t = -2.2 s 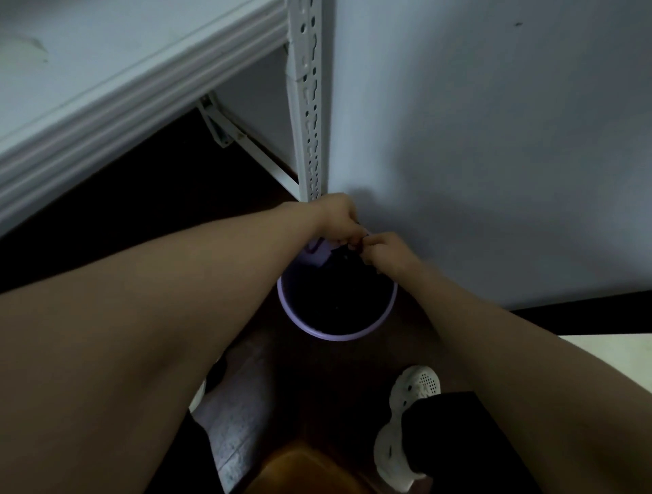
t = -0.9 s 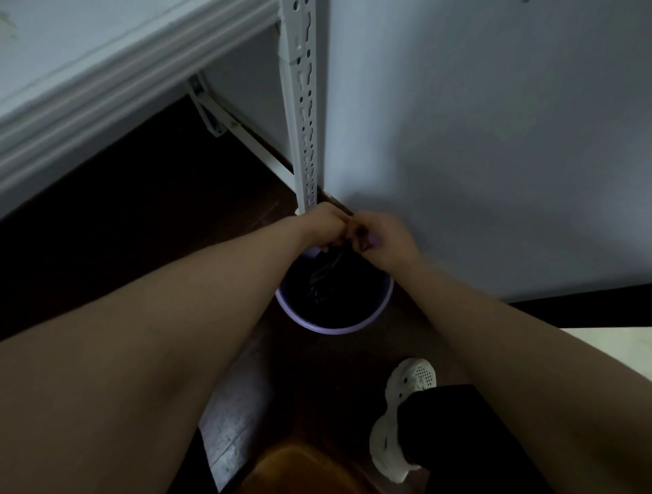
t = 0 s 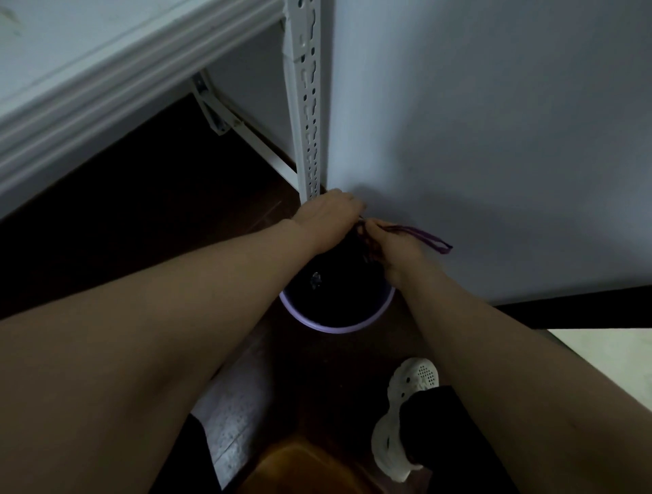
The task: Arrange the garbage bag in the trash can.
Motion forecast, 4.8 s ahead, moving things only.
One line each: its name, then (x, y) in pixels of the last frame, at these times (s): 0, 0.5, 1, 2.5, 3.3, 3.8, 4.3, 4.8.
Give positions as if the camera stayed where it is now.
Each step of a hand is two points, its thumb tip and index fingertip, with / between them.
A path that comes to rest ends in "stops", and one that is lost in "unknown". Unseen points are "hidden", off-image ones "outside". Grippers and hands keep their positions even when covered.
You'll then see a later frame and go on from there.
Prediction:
left hand: (355, 212)/(362, 204) (356, 221)/(353, 209) (330, 228)/(316, 226) (356, 185)/(356, 228) (350, 242)/(368, 234) (349, 247)/(357, 241) (348, 244)/(349, 248) (325, 249)/(314, 248)
right hand: (362, 223)/(354, 220) (360, 226)/(354, 229) (376, 238)/(380, 242) (357, 232)/(360, 243) (361, 257)/(354, 248) (360, 242)/(356, 233) (355, 242)/(355, 240) (377, 250)/(378, 248)

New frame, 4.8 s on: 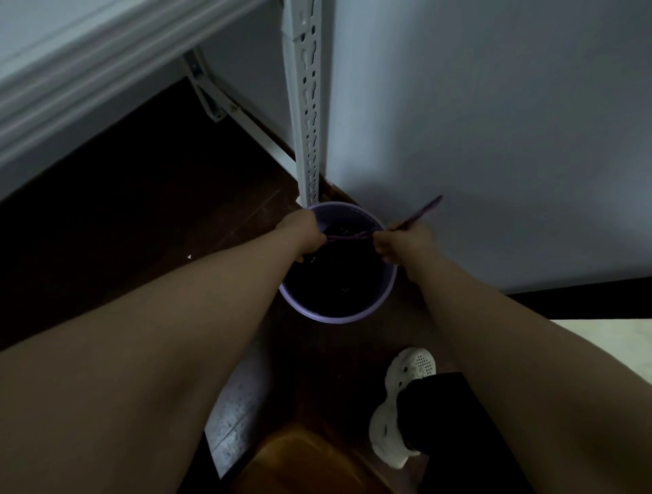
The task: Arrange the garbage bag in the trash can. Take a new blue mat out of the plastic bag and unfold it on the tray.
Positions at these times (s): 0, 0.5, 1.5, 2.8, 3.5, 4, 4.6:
black garbage bag with purple drawstrings: (339, 271) (328, 292) hidden hidden hidden hidden hidden
left hand: (324, 239)/(313, 237) (313, 226)/(297, 221) unknown
right hand: (376, 240)/(378, 237) (374, 204)/(368, 200) unknown

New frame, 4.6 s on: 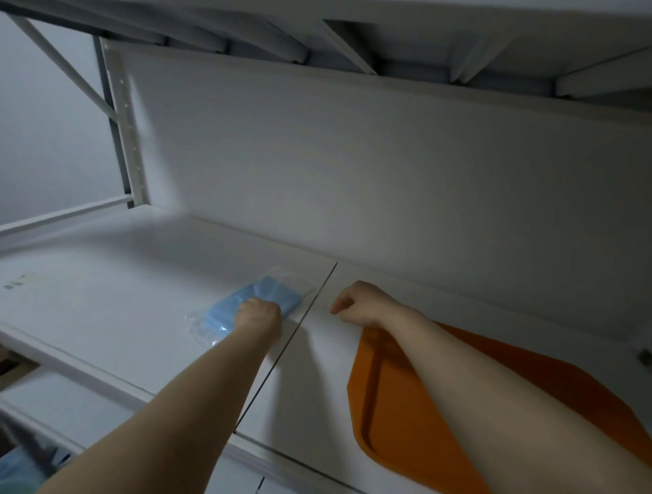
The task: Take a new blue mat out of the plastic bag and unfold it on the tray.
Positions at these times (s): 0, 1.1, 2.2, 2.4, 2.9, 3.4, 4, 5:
clear plastic zip bag: (253, 308) (312, 249) (358, 332) (348, 343) (357, 345) (360, 349) (365, 341) (383, 359)
blue and white mat: (250, 305) (310, 256) (324, 324) (322, 341) (333, 349) (331, 340) (332, 324) (357, 352)
left hand: (270, 324)/(266, 308) (284, 261)/(290, 260) (319, 296)/(306, 286) (354, 311)/(352, 314) (366, 317)/(366, 316) (345, 287)/(333, 301) (316, 289)/(309, 291) (345, 308)/(352, 308)
right hand: (346, 311)/(331, 309) (349, 263)/(381, 283) (417, 318)/(411, 321) (394, 332)/(394, 329) (401, 323)/(407, 332) (420, 317)/(411, 329) (437, 334)/(432, 325) (458, 350)/(444, 329)

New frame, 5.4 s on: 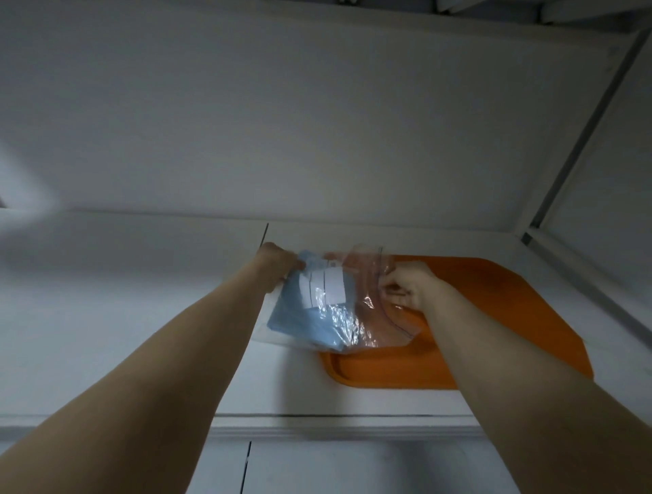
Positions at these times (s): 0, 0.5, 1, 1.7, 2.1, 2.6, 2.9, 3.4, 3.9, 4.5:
clear plastic zip bag: (336, 301) (336, 303) (345, 306) (349, 306) (345, 300) (298, 276) (280, 275) (225, 249) (193, 244) (193, 244)
blue and white mat: (313, 304) (320, 307) (333, 306) (344, 309) (388, 300) (383, 250) (367, 245) (346, 239) (334, 245) (407, 250)
left hand: (308, 268)/(297, 268) (320, 268)/(309, 261) (310, 270)/(320, 264) (333, 273)/(329, 266) (333, 253)/(297, 256) (254, 255)/(215, 226) (323, 291)/(322, 283) (267, 273)/(261, 258) (258, 274)/(247, 249) (398, 258)/(394, 238)
right hand: (381, 290)/(380, 275) (376, 296)/(375, 275) (390, 280)/(383, 271) (383, 269)/(384, 277) (416, 284)/(422, 286) (407, 261)/(408, 251) (387, 256)/(391, 245) (364, 250)/(371, 241) (354, 255)/(357, 248) (411, 240)/(415, 243)

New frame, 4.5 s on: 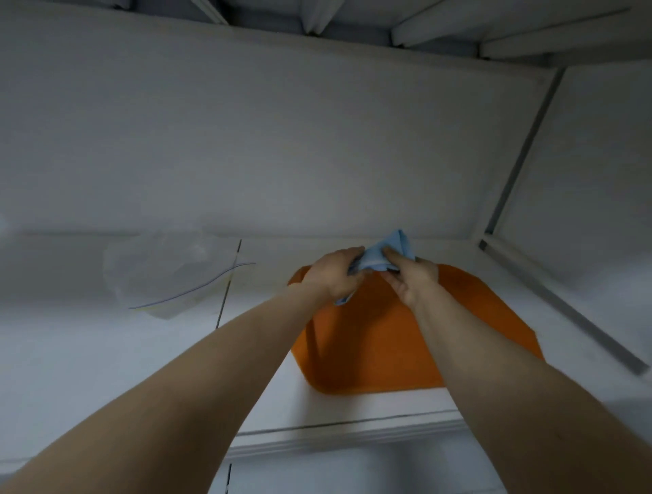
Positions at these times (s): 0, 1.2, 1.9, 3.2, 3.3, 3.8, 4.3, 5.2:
blue and white mat: (377, 260) (402, 293) (440, 303) (451, 251) (455, 259) (427, 306) (395, 331) (389, 314)
left hand: (370, 268)/(364, 249) (377, 255)/(365, 267) (452, 281)/(447, 280) (390, 186)/(382, 198) (384, 191)/(373, 193) (360, 239)/(336, 220) (403, 337)/(391, 326) (456, 363)/(440, 317)
right hand: (380, 251)/(384, 253) (456, 267)/(455, 273) (459, 237)/(464, 251) (508, 211)/(507, 215) (511, 199)/(509, 204) (469, 237)/(469, 239) (424, 332)/(421, 322) (496, 318)/(484, 313)

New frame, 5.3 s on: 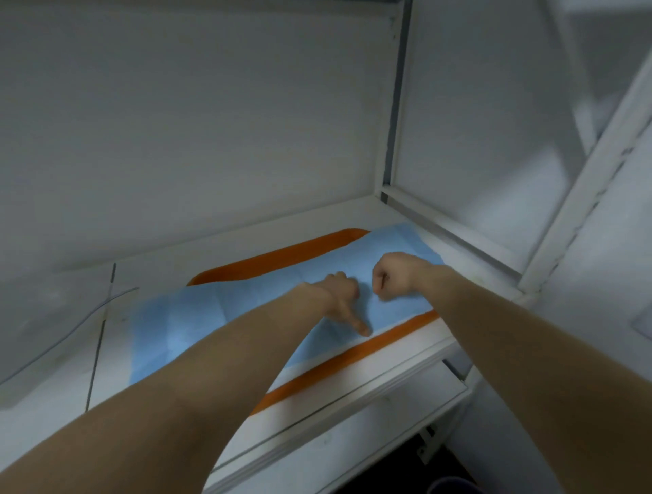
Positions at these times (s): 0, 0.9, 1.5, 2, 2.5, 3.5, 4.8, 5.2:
blue and white mat: (301, 300) (322, 310) (285, 280) (289, 288) (291, 296) (264, 304) (296, 306) (291, 320)
left hand: (371, 332)/(353, 292) (273, 271)/(280, 260) (185, 205)/(186, 166) (232, 263)/(231, 245) (162, 259)/(158, 249) (66, 324)/(58, 315) (252, 366)/(247, 361) (293, 334)/(278, 358)
right hand: (384, 293)/(375, 292) (370, 237)/(365, 235) (318, 215)/(310, 181) (303, 239)/(292, 215) (251, 260)/(233, 252) (101, 329)/(89, 326) (277, 359)/(281, 353) (297, 344)/(307, 347)

